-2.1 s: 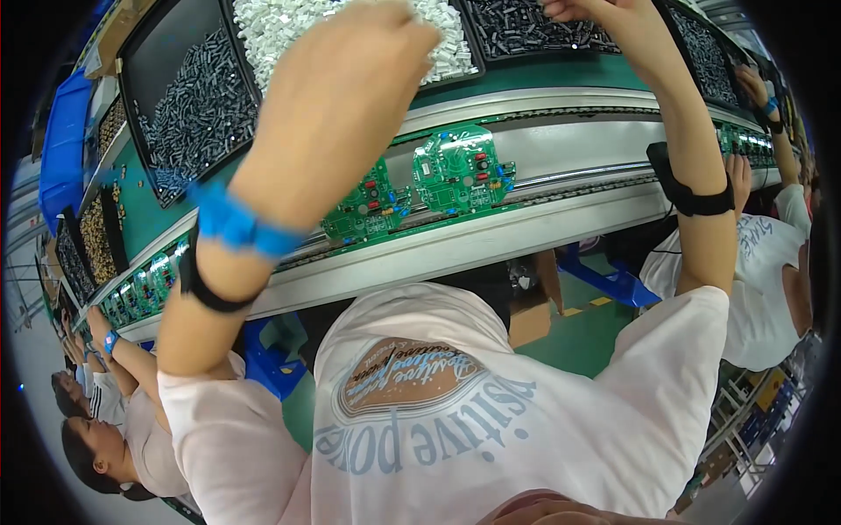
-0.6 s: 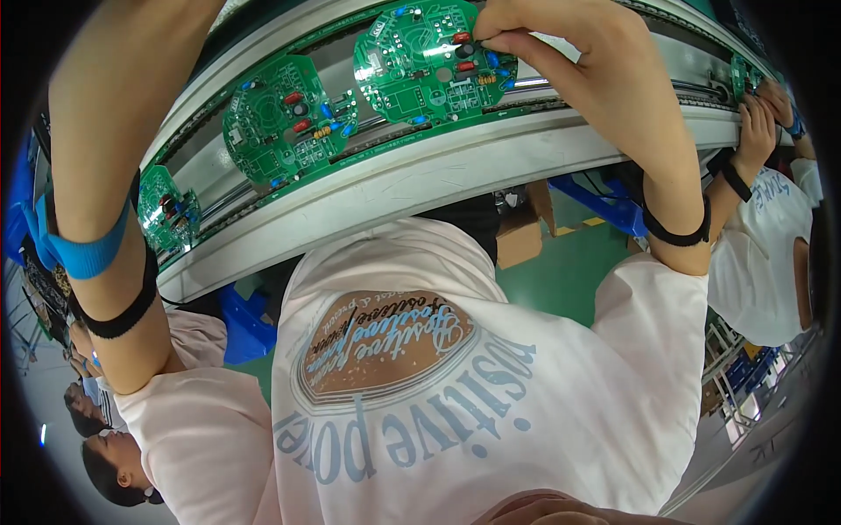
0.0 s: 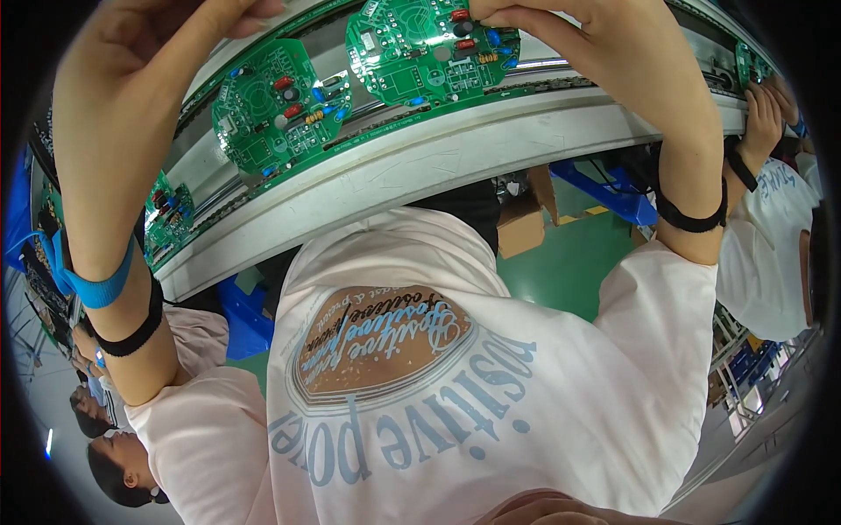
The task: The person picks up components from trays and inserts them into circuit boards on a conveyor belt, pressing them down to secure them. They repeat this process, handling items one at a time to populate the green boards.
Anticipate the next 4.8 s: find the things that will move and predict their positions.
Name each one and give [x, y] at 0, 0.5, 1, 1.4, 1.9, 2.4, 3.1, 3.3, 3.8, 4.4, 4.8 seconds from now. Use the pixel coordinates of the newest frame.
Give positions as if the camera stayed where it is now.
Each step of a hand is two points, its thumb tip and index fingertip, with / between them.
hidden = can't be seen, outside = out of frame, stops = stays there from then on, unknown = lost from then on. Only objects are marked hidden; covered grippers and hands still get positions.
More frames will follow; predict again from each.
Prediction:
green circuit board: [427, 47] [427, 47] [427, 47] [427, 47] [427, 47] [427, 47] [427, 47] [427, 47] [427, 47] [463, 32] [658, 38]
green circuit board: [273, 108] [273, 108] [273, 108] [273, 108] [273, 108] [273, 108] [273, 108] [273, 108] [273, 108] [378, 85] [585, 40]
small black capacitor: [476, 21] [470, 15] [474, 19] [479, 16] [486, 19] [498, 19] [507, 15] [517, 17] [521, 16] hidden hidden
small black capacitor: hidden hidden [283, 50] [285, 59] [314, 72] [324, 71] [336, 63] [335, 62] [330, 65] hidden hidden
left hand: [232, 4]/outside [245, 32]/[280, 10] [239, 66]/[271, 42] [248, 67]/[273, 51] [290, 69]/[294, 53] [300, 81]/[310, 61] [343, 65]/[348, 46] [347, 66]/[353, 45] [362, 70]/[367, 44] [309, 55]/[328, 31] [67, 116]/[56, 106]
right hand: [498, 29]/[488, 9] [501, 25]/[491, 3] [497, 25]/[488, 7] [502, 26]/[494, 7] [509, 33]/[500, 13] [521, 31]/[512, 12] [523, 37]/[522, 24] [530, 23]/[530, 13] [537, 23]/[538, 12] [548, 19]/[550, 8] [692, 37]/[684, 15]

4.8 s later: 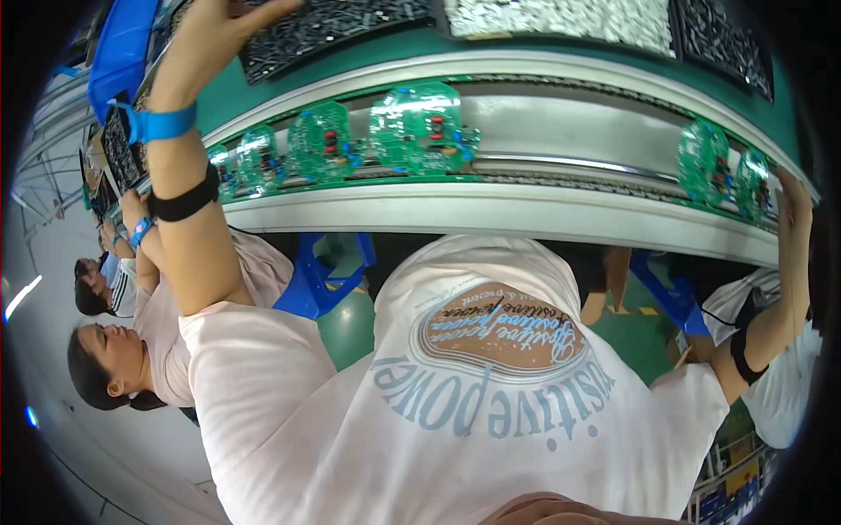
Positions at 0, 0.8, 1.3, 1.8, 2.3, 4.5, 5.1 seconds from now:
small dark cylindrical capacitor: hidden hidden hidden [637, 119] [608, 107] hidden hidden
small dark cylindrical capacitor: hidden hidden hidden [463, 100] [435, 80] [462, 97] hidden
left hand: outside outside [432, 121]/[436, 113] [452, 108]/[463, 92] [429, 87]/[445, 74] [473, 91]/[476, 84] outside
right hand: [776, 185]/[776, 166] outside [591, 6]/outside [647, 121]/[636, 104] [622, 116]/[615, 100] [667, 68]/[659, 68] [656, 140]/[643, 114]

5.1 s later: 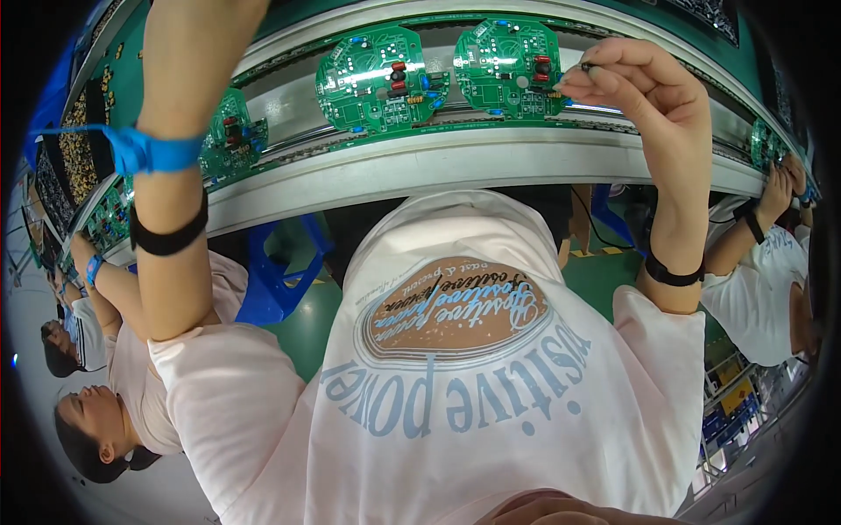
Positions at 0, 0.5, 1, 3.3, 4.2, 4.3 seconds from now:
green circuit board: [509, 68] [509, 68] [516, 72] [534, 71] stops
green circuit board: [374, 81] [374, 81] [374, 81] [402, 78] [420, 79] [420, 79]
right hand: [604, 82]/[586, 56] [552, 109]/[552, 98] [549, 121]/[550, 106] [651, 7]/outside [611, 80]/[598, 55] [608, 81]/[596, 57]

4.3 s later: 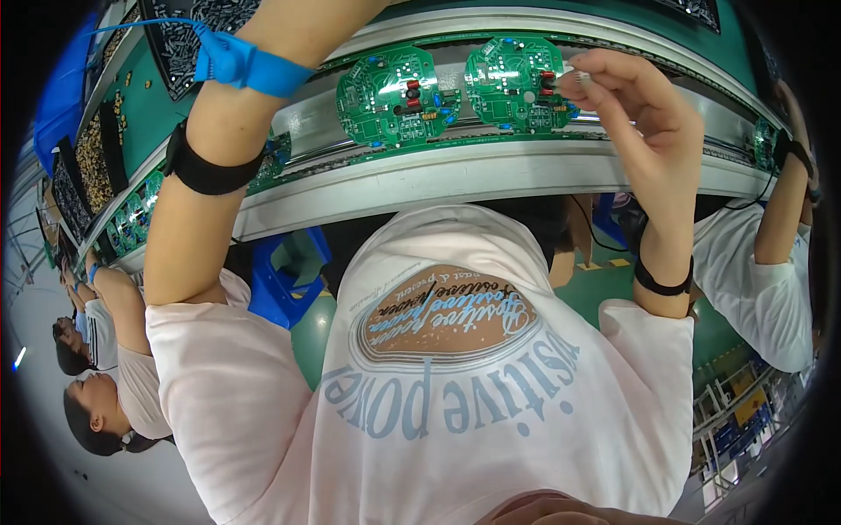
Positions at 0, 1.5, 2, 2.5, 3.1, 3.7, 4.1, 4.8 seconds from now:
small white connector: [580, 76] [502, 86] stops
small white connector: hidden [351, 89] [359, 102] [356, 99] [353, 96] [362, 100] [363, 99] [378, 106]
small black capacitor: hidden hidden hidden hidden [624, 77] [628, 72] [632, 76] [606, 82]
left hand: outside [347, 98]/[353, 86] [351, 114]/[348, 104] [337, 126]/[340, 116] [335, 111]/[336, 93] [348, 110]/[344, 96] [350, 113]/[348, 98] outside

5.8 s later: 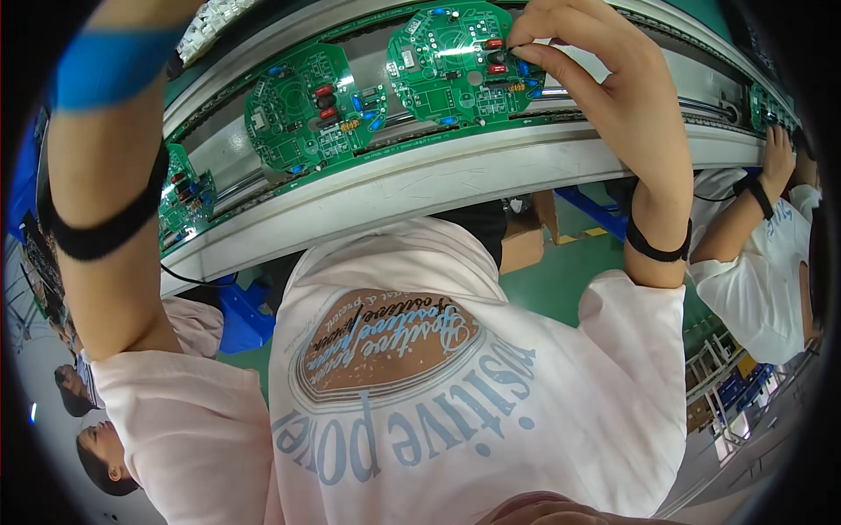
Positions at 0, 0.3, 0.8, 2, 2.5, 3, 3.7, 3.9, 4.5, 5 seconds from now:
small black capacitor: [513, 49] [502, 17] [502, 30] [527, 26] [506, 27] [514, 28] [517, 20] [522, 21] [532, 16] [537, 18]
small black capacitor: hidden hidden [297, 12] [276, 46] [310, 53] [313, 62] [334, 53] [338, 52] hidden hidden
left hand: outside outside [242, 30]/[269, 14] [235, 53]/[271, 25] [264, 52]/[287, 22] [290, 71]/[298, 52] [304, 54]/[305, 46] [307, 54]/[309, 46] [316, 45]/[314, 38] [329, 47]/[323, 41]
right hand: [523, 50]/[515, 31] [532, 33]/[534, 10] [526, 29]/[514, 8] [524, 22]/outside [525, 32]/[529, 24] [533, 37]/[533, 18] [539, 24]/[536, 8] [547, 27]/[547, 10] [555, 36]/[557, 17] [561, 35]/[564, 16]

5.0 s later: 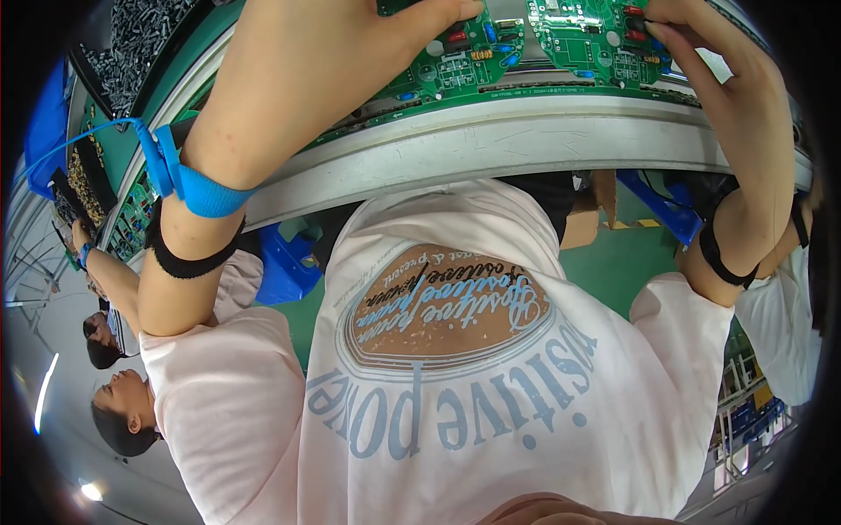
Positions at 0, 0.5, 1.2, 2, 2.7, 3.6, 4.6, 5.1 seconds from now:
green circuit board: [594, 31] [594, 31] [601, 35] [751, 92] hidden hidden hidden hidden
green circuit board: [440, 50] [440, 50] [458, 54] [686, 64] hidden hidden hidden hidden
small dark cylindrical capacitor: hidden hidden hidden hidden hidden outside [273, 20] hidden
left hand: [453, 6]/outside [509, 11]/[510, 0] [456, 11]/[459, 2] [118, 39]/[103, 36] unknown
right hand: [666, 44]/[670, 28] [669, 26]/[674, 16] [670, 43]/[673, 30] unknown

